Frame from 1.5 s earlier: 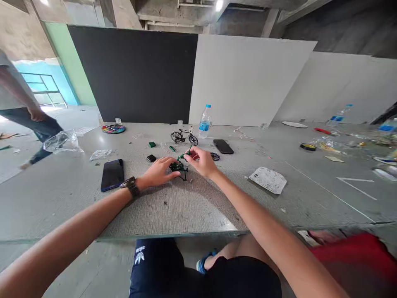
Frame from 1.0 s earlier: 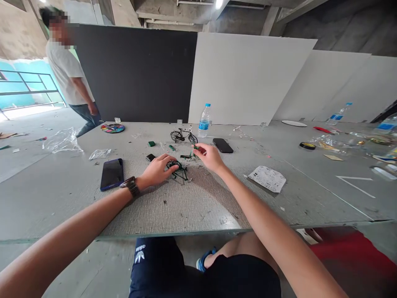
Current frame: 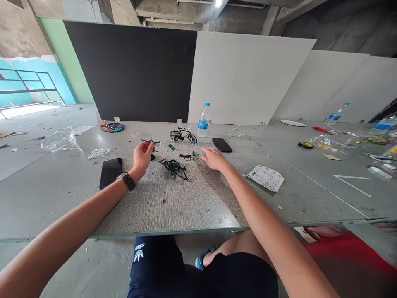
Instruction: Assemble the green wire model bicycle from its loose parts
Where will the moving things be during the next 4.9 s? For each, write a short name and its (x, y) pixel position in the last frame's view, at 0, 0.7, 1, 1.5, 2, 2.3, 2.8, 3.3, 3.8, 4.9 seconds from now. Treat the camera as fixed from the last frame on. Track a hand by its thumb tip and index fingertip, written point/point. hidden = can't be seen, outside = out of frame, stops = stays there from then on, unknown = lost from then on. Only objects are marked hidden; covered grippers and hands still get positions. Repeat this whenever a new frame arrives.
green model bicycle front fork: (151, 142) (161, 148) (163, 149) (169, 152) (169, 153) (168, 152) (187, 155) (175, 156) (175, 156) (169, 153)
black spoked model wheel: (211, 154) (209, 153) (190, 151) (183, 155) (186, 154) (192, 158) (190, 162) stops
left hand: (153, 143)/(153, 147) (167, 150)/(164, 149) (169, 152)/(167, 153) (171, 155)/(170, 152) (172, 156)/(172, 157) (170, 153)/(171, 154) (172, 154)/(173, 157) (176, 162)/(174, 156) (176, 161)/(174, 157) (172, 156)/(168, 156)
right hand: (203, 157)/(200, 150) (208, 154)/(207, 147) (190, 152)/(191, 144) (182, 156)/(183, 148) (183, 154)/(186, 147) (191, 156)/(190, 153) (185, 156)/(184, 153) (176, 156)/(178, 158) (177, 156)/(178, 157) (196, 152)/(194, 155)

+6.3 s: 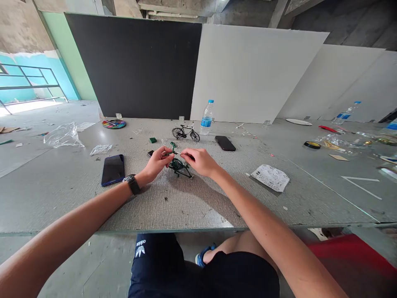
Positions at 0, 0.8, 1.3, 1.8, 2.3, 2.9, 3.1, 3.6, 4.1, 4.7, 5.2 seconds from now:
black spoked model wheel: (193, 160) (193, 160) (193, 160) (193, 160) (193, 160) (193, 160) (194, 159) (193, 152) (181, 154) stops
right hand: (182, 155)/(181, 158) (182, 156)/(182, 160) (182, 154)/(183, 161) (184, 154)/(184, 160) (209, 155)/(208, 156) (208, 155)/(206, 155) (196, 158)/(197, 154) (190, 155)/(191, 150) (181, 158)/(181, 148) stops

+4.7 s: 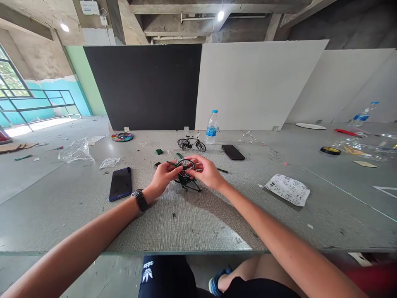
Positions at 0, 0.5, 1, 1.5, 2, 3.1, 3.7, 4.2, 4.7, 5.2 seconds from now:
green model bicycle front fork: (177, 166) (177, 166) (177, 165) (171, 161) (171, 163) stops
black spoked model wheel: (185, 170) (185, 169) (185, 169) (180, 164) stops
left hand: (183, 167)/(180, 165) (183, 167)/(180, 164) (184, 166)/(180, 164) (178, 162)/(173, 161) (178, 163)/(173, 161) stops
right hand: (187, 172)/(185, 160) (186, 172)/(185, 160) (188, 167)/(186, 158) (210, 167)/(209, 167) (209, 174)/(210, 176) (210, 167)/(206, 166) (213, 168)/(210, 170) (217, 166)/(218, 167) (214, 166)/(213, 168) (210, 166)/(208, 168)

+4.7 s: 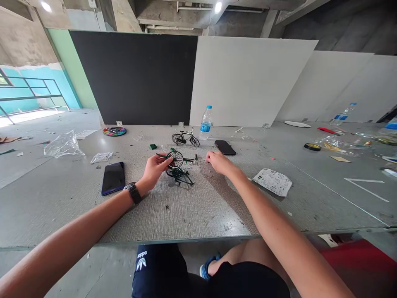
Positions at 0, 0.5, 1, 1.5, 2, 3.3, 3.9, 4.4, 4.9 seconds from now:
right hand: (207, 161)/(207, 162) (203, 161)/(201, 163) (204, 163)/(199, 162) (203, 164)/(200, 164) (203, 157)/(198, 156) (181, 160)/(178, 161) (180, 162)/(178, 162) (179, 162)/(182, 158) (179, 163)/(182, 158)

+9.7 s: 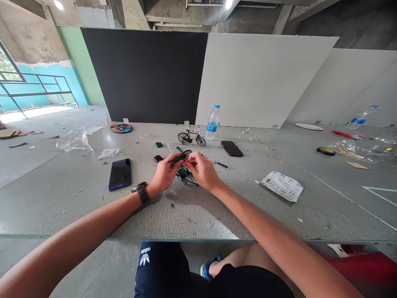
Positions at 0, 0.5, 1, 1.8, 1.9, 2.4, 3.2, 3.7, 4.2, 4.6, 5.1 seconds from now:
left hand: (183, 161)/(184, 156) (183, 161)/(185, 155) (183, 162)/(185, 156) (184, 162)/(188, 154) (184, 162)/(187, 154) (183, 162)/(187, 154) (183, 162)/(185, 157) (183, 163)/(185, 157) (183, 163)/(186, 157) (184, 164)/(187, 158) (177, 154)/(184, 155)
right hand: (185, 162)/(190, 162) (185, 161)/(191, 160) (187, 161)/(190, 161) (187, 161)/(192, 161) (187, 161)/(192, 161) (187, 160)/(193, 159) (186, 161)/(192, 161) (187, 161)/(194, 152) (189, 160)/(191, 156) (189, 161)/(190, 160) (193, 158)/(191, 161)

